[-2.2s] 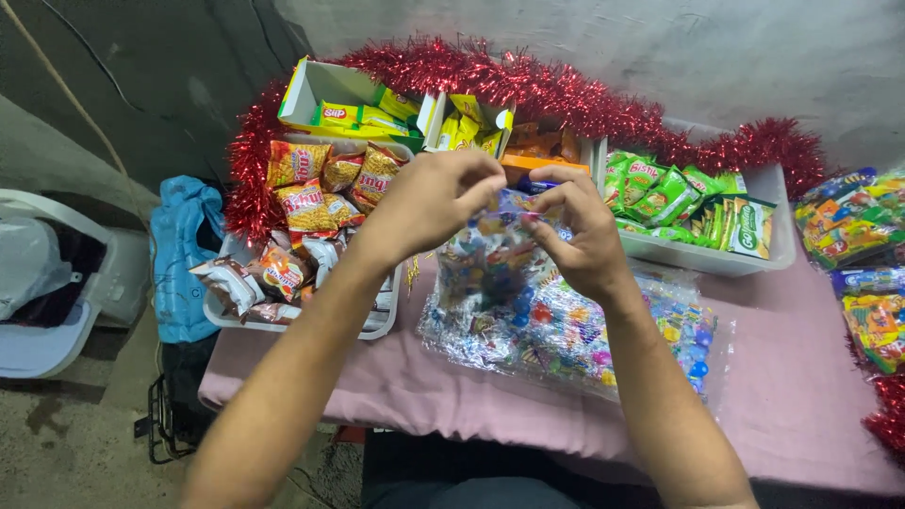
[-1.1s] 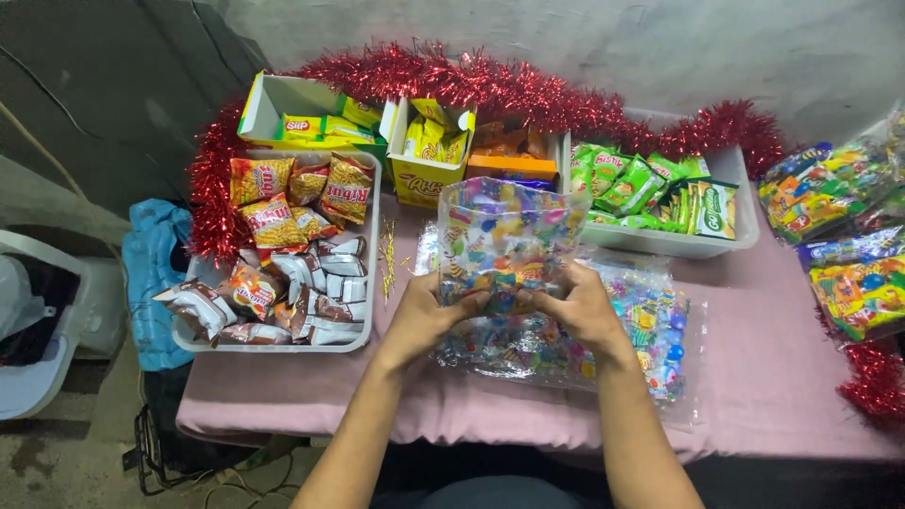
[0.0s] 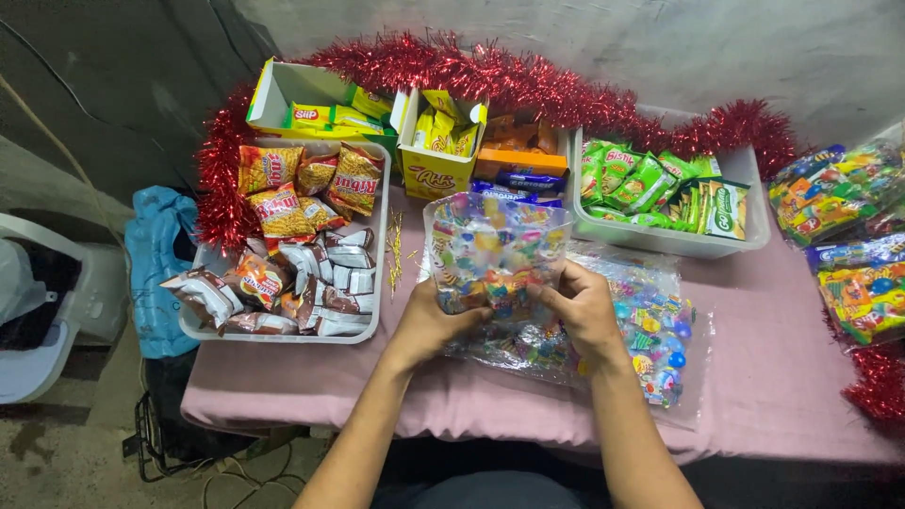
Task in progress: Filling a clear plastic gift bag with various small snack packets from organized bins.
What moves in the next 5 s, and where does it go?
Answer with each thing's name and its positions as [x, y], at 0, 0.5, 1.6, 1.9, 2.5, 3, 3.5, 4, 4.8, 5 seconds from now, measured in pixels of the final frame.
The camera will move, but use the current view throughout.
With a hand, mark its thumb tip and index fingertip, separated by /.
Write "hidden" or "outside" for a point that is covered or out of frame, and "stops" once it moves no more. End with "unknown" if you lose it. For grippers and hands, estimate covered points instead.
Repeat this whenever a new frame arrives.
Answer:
clear gift bag with balloon print: [495, 257] [504, 264] [491, 254] [487, 253] [495, 261] [492, 281] [507, 287] stops
yellow-green Siip snack packet: [327, 117] [327, 117] hidden hidden [336, 100] [507, 212] [538, 254] [547, 263] [554, 273] [552, 278]
left hand: [505, 317]/[490, 287] [496, 320]/[484, 291] [336, 121]/[333, 104] [337, 123]/[348, 117] [363, 88]/[351, 82] [503, 181]/[504, 169] [537, 220]/[543, 218] [550, 237]/[559, 235] [591, 204]/[545, 257] [600, 234]/[538, 272]
right hand: [524, 287]/[538, 293] [588, 222]/[590, 189] [548, 216]/[513, 224] [545, 216]/[510, 222] [538, 218]/[519, 225] [539, 219]/[527, 193] [545, 268]/[559, 187] [529, 266]/[530, 220] [545, 253]/[550, 215] [550, 252]/[558, 235]

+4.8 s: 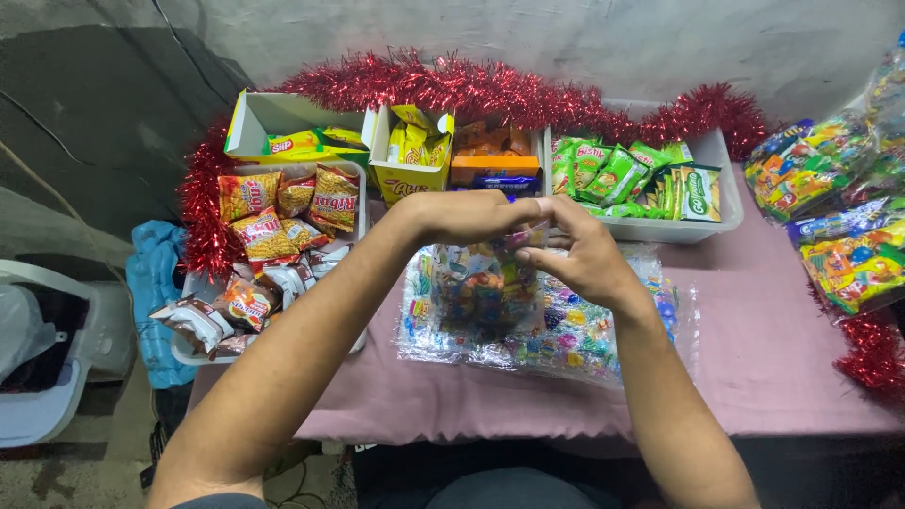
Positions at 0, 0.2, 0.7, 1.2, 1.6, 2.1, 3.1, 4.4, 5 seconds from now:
clear gift bag with balloon print: [486, 287] [486, 289] [500, 239] [494, 251] [487, 261] [484, 267] [478, 258] [500, 261] [500, 254]
yellow-green Siip snack packet: [518, 271] [517, 276] [527, 257] [527, 258] hidden hidden hidden [547, 269] [547, 266]
left hand: [550, 201]/[516, 256] [561, 229]/[512, 271] [500, 204]/[453, 113] [496, 284]/[457, 229] [487, 290]/[453, 245] [484, 297]/[453, 264] [480, 291]/[461, 265] [507, 297]/[478, 272] [494, 309]/[478, 281]
right hand: [518, 252]/[519, 215] [523, 250]/[528, 233] [552, 239]/[559, 238] [549, 253]/[544, 222] [531, 279]/[513, 260] [524, 275]/[537, 274] [518, 259]/[492, 243] [519, 299]/[529, 256] [527, 300]/[533, 269]

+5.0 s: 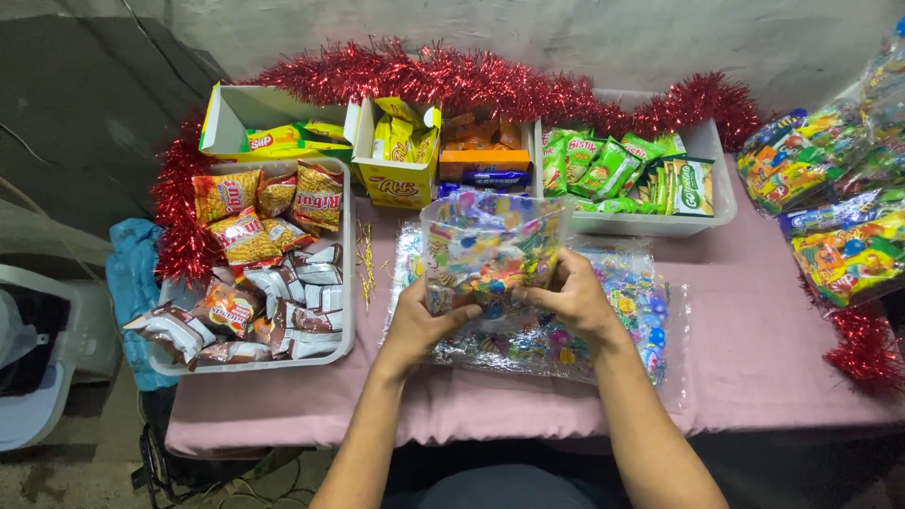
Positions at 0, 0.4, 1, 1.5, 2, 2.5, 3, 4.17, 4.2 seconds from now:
clear gift bag with balloon print: [491, 254] [489, 258] [486, 267] [491, 275] [489, 272] [480, 257] [463, 267] stops
yellow-green Siip snack packet: [539, 266] [541, 270] [534, 274] [534, 274] [533, 272] [528, 263] [508, 275] [499, 286] [498, 286]
left hand: [485, 312]/[468, 283] [497, 314]/[479, 294] [490, 322]/[465, 293] [496, 321]/[477, 290] [494, 313]/[477, 294] [482, 298]/[465, 277] [466, 305]/[450, 292] [466, 316]/[451, 297] [466, 316]/[452, 298]
right hand: [519, 301]/[525, 269] [516, 305]/[522, 264] [526, 272]/[517, 273] [526, 274]/[531, 272] [528, 273]/[536, 264] [512, 278]/[514, 254] [503, 267]/[504, 218] [409, 128]/[401, 122] [407, 127]/[399, 119]

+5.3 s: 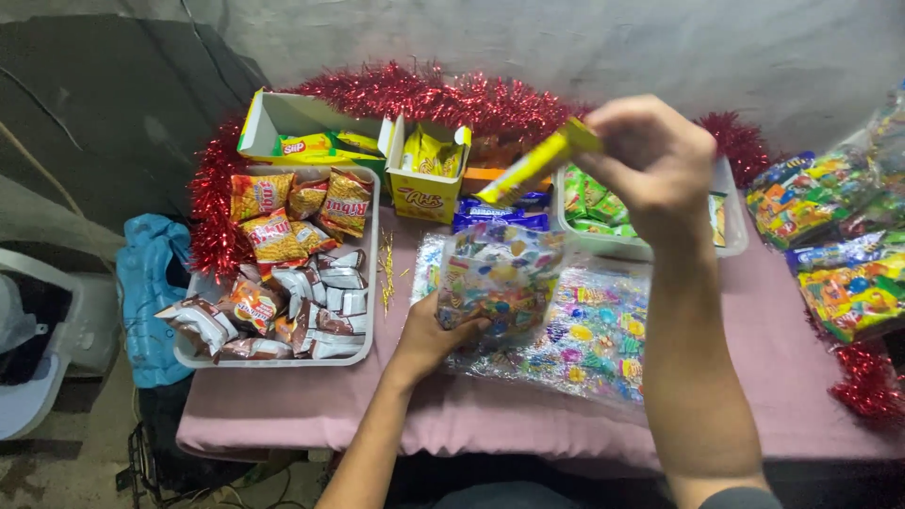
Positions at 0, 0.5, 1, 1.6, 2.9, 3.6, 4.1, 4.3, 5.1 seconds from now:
clear gift bag with balloon print: [498, 280] [533, 286] [531, 289] [525, 289] [517, 279] [566, 255] [558, 266] [560, 268] [557, 276]
long yellow snack stick packet: [534, 164] [633, 215] [570, 266] [547, 287] [526, 291] [575, 267] [571, 272] [575, 276] [572, 284]
left hand: [488, 325]/[476, 297] [517, 323]/[508, 292] [520, 332]/[505, 306] [520, 326]/[498, 299] [518, 314]/[497, 298] [546, 292]/[531, 269] [534, 301]/[522, 279] [542, 306]/[528, 273] [545, 304]/[531, 277]
right hand: [570, 153]/[589, 128] [685, 201]/[698, 195] [599, 250]/[591, 239] [561, 272]/[553, 270] [594, 267]/[591, 213] [563, 293]/[585, 258] [614, 285]/[619, 243] [663, 252]/[644, 219] [577, 286]/[595, 281]

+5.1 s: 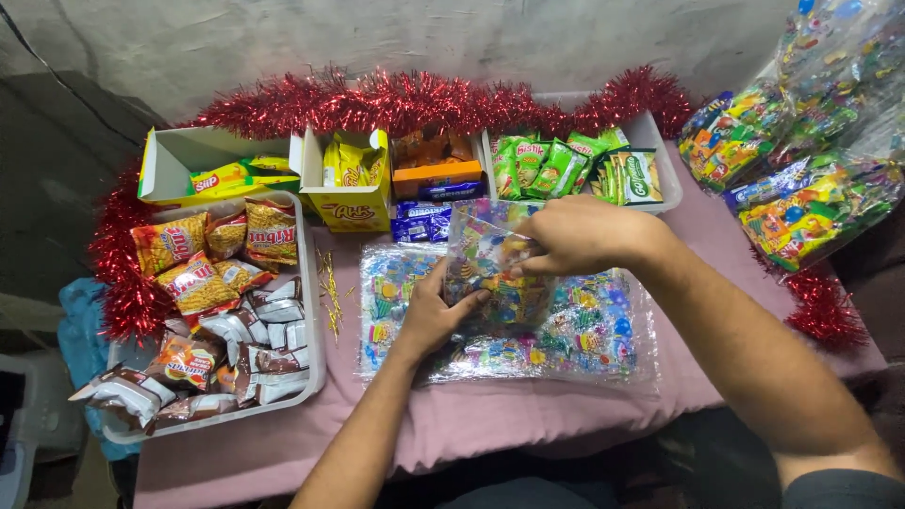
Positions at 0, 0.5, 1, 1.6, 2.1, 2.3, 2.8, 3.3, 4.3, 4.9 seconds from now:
clear gift bag with balloon print: [499, 266] [504, 266] [499, 262] [492, 286] [490, 282] [488, 281] [485, 278] [488, 252] [486, 272] [486, 271]
long yellow snack stick packet: [515, 271] [523, 274] [512, 273] [512, 297] [509, 295] [509, 293] [508, 288] [509, 255] hidden hidden
blue wrapped snack bar: [452, 189] [452, 189] [452, 189] [452, 189] [448, 202] [446, 203] [444, 155] [505, 176] [479, 269] hidden
left hand: [495, 296]/[477, 271] [490, 295]/[476, 273] [486, 307]/[470, 270] [476, 326]/[460, 294] [471, 323]/[452, 292] [476, 323]/[457, 291] [478, 321]/[457, 288] [476, 286]/[457, 257] [488, 307]/[451, 248] [488, 307]/[452, 251]
right hand: [516, 273]/[535, 264] [534, 259]/[531, 260] [530, 222]/[522, 224] [473, 202]/[463, 185] [461, 191]/[462, 182] [460, 194]/[461, 195] [460, 168]/[451, 153] [530, 166]/[522, 133] [499, 238]/[493, 246] [501, 266]/[494, 264]

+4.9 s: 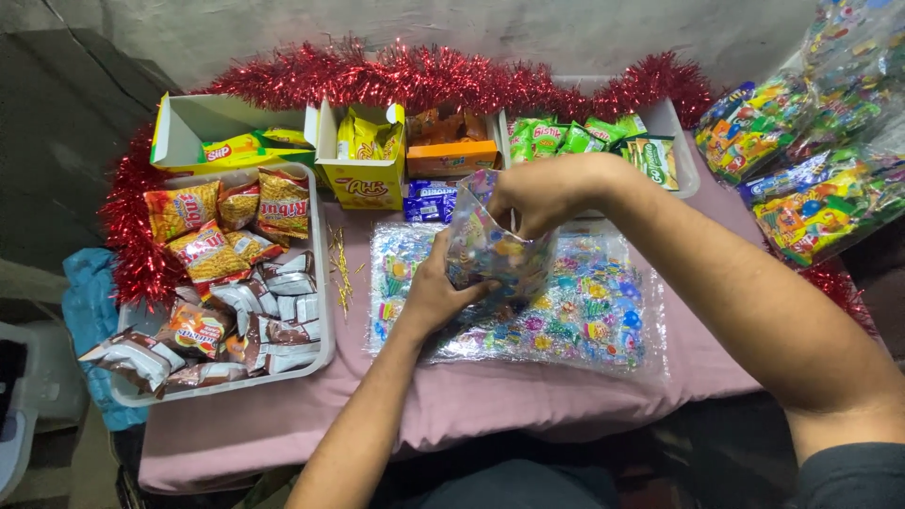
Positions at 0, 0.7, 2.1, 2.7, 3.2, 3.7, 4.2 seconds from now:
orange snack packet: hidden hidden [434, 136] [434, 131] [510, 162] [508, 173] [510, 237]
right hand: [516, 244]/[508, 242] [527, 222]/[531, 231] [449, 131]/[434, 130] [449, 131]/[428, 134] [527, 160]/[520, 128] [529, 167]/[511, 154] [483, 221]/[467, 227]

